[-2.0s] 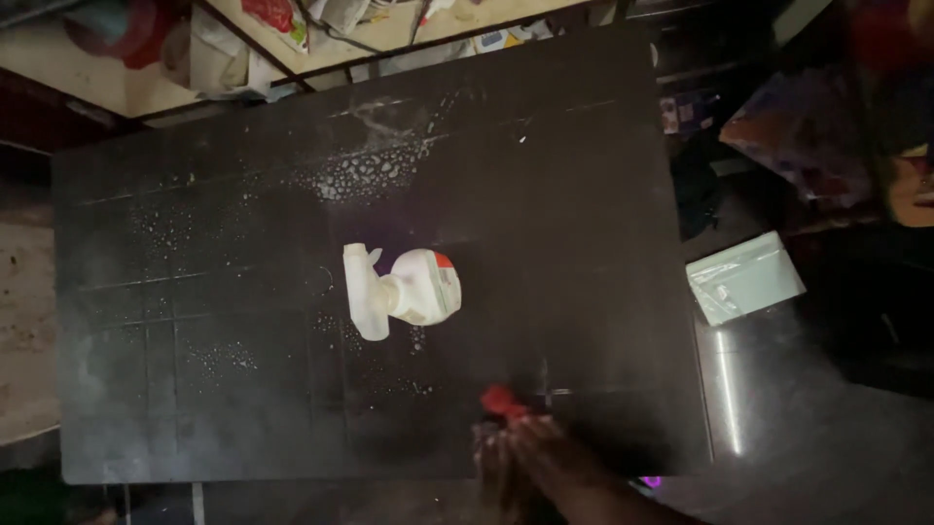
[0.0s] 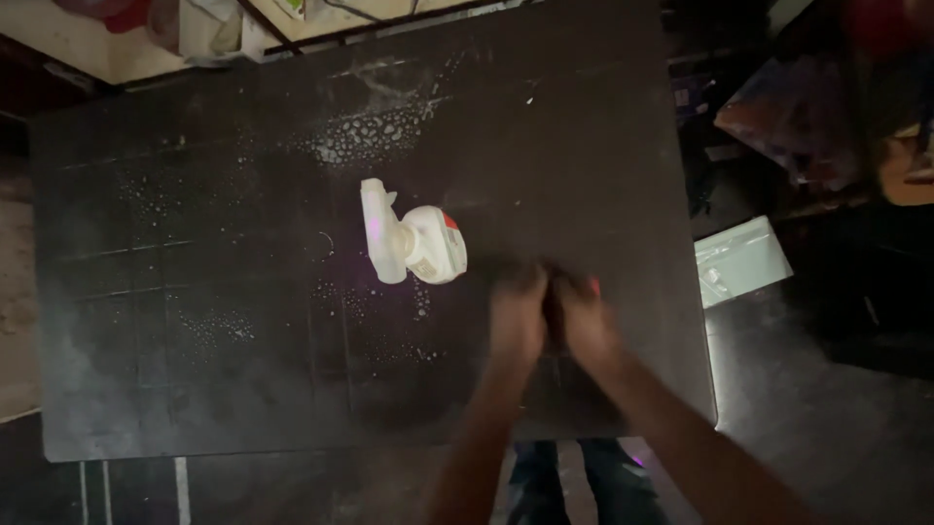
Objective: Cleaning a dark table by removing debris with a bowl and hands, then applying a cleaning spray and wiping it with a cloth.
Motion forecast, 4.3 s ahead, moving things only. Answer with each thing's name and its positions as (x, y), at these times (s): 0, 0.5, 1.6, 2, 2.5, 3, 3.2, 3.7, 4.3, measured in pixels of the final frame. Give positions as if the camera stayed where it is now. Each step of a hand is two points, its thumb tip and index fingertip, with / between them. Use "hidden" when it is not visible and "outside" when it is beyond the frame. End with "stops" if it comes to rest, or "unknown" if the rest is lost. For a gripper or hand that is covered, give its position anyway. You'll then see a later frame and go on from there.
red patterned cloth: (562, 296) (480, 395) (675, 357) (665, 213) outside (639, 25) (648, 107) (642, 377) (604, 164)
left hand: (533, 310)/(539, 276) (496, 430)/(489, 407) (654, 383)/(660, 360) (655, 252)/(657, 233) (611, 20)/outside (615, 63)/(616, 51) (632, 133)/(633, 119) (627, 415)/(633, 388) (597, 207)/(594, 181)
right hand: (570, 307)/(565, 289) (500, 435)/(484, 404) (679, 372)/(667, 341) (671, 265)/(656, 226) (632, 18)/(616, 16) (644, 84)/(629, 49) (650, 167)/(634, 139) (653, 420)/(634, 401) (621, 206)/(604, 194)

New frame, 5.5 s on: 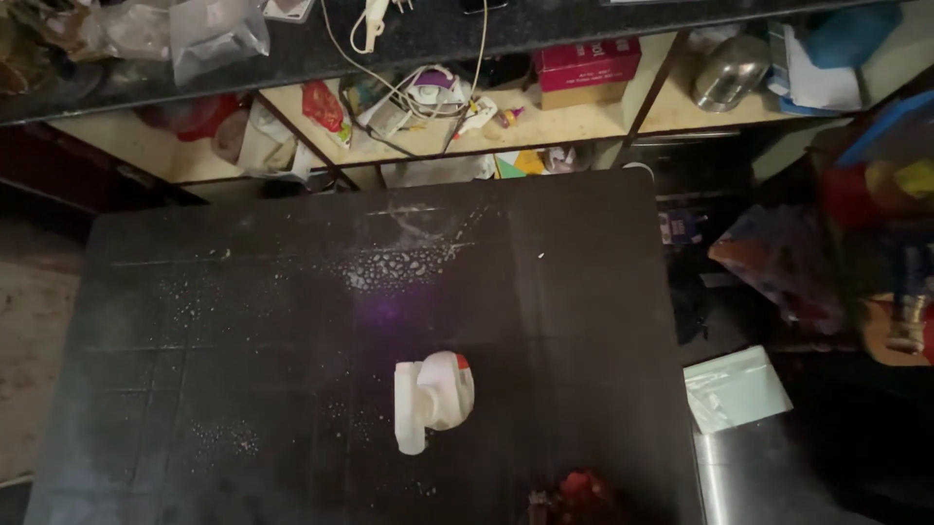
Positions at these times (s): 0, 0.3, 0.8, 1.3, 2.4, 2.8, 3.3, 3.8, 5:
red patterned cloth: (574, 493) (551, 292) (525, 184) (536, 392) outside (502, 511) outside (414, 510) (410, 485)
left hand: (555, 445)/(544, 431) (536, 321)/(536, 310) (516, 204)/(511, 191) (526, 443)/(526, 413) outside outside outside outside (379, 507)/(383, 490)
right hand: (576, 507)/(584, 481) (564, 326)/(559, 302) (538, 197)/(524, 185) (557, 435)/(537, 408) outside outside outside outside/(427, 516) (415, 435)/(466, 420)

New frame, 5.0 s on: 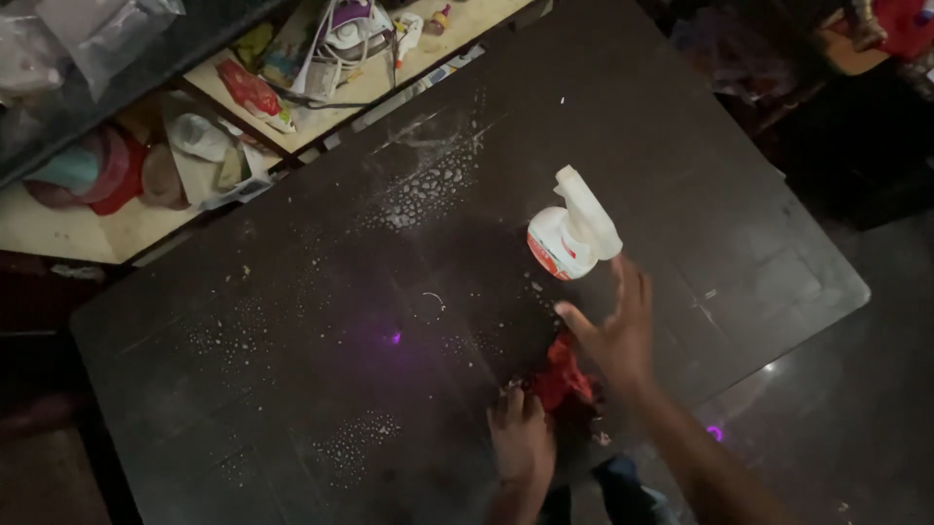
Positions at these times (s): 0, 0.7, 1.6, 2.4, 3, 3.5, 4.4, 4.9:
red patterned cloth: (558, 382) (555, 388) (571, 336) (473, 52) (571, 68) (403, 117) (504, 224) (446, 129)
white spray bottle: (572, 233) (795, 193) (736, 209) stops
left hand: (544, 416)/(535, 403) (580, 428)/(531, 394) (571, 377)/(570, 364) (461, 65)/(462, 49) (562, 80)/(572, 67) (385, 130)/(388, 122) (485, 252)/(490, 232) (431, 133)/(432, 118)
right hand: (561, 306)/(607, 257) (751, 226)/(767, 206) (598, 380)/(592, 366) (484, 58)/(469, 43) (570, 93)/(571, 88) (415, 143)/(406, 139) (519, 250)/(503, 233) (453, 141)/(447, 141)

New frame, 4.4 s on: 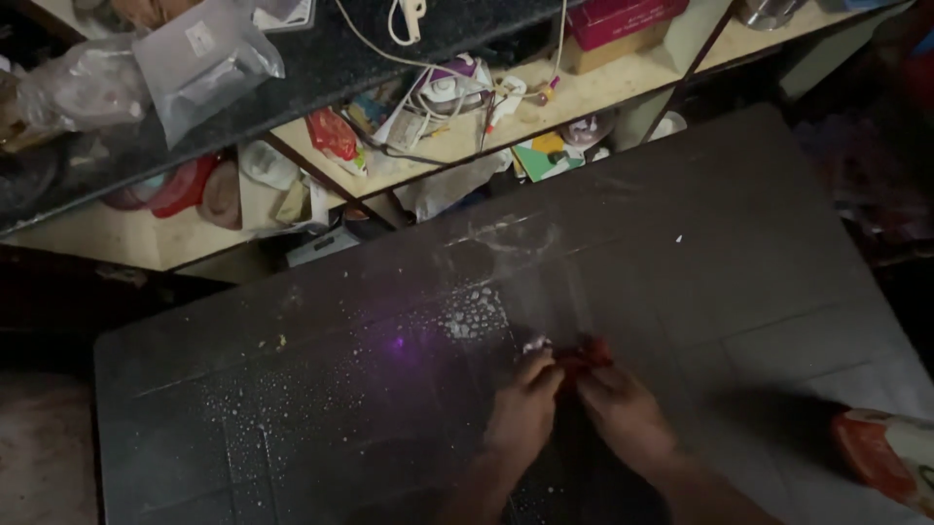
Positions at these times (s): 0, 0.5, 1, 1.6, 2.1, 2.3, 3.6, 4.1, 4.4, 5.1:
red patterned cloth: (575, 357) (532, 228) (527, 232) (508, 219) (491, 221) (573, 193) (449, 251) (492, 257) (572, 227) (491, 236)
left hand: (546, 386)/(557, 363) (515, 235)/(520, 216) (498, 247)/(513, 221) (452, 305)/(433, 287) (442, 270)/(445, 239) (444, 273)/(463, 227) (445, 292)/(444, 281) (452, 292)/(450, 268) (455, 301)/(455, 258) (467, 323)/(453, 287)
right hand: (587, 392)/(571, 366) (535, 240)/(527, 235) (527, 249)/(526, 232) (505, 233)/(505, 218) (496, 230)/(491, 224) (564, 220)/(558, 211) (471, 260)/(467, 254) (506, 279)/(497, 267) (558, 255)/(548, 244) (485, 250)/(482, 236)

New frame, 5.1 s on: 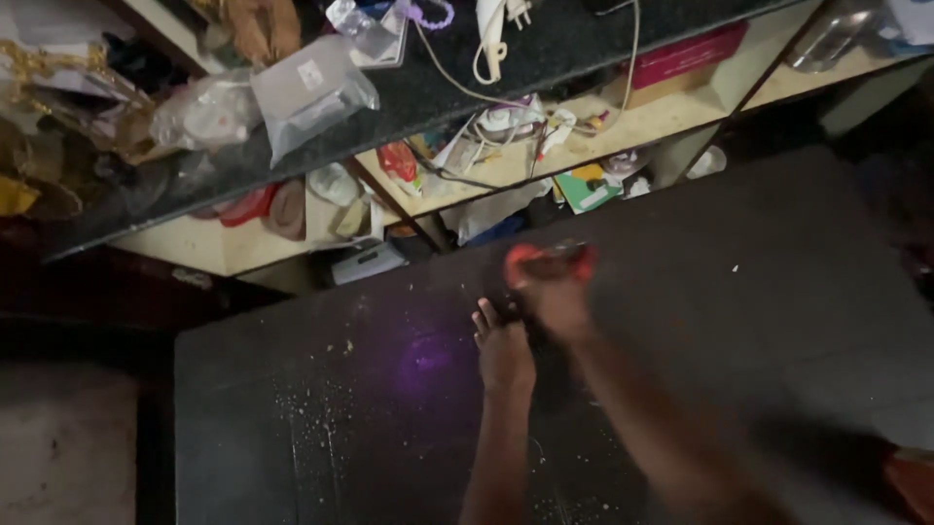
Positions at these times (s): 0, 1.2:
red patterned cloth: (546, 262) (519, 277)
left hand: (521, 344)/(508, 309) (523, 375)/(506, 332)
right hand: (540, 275)/(537, 262) (524, 290)/(521, 288)

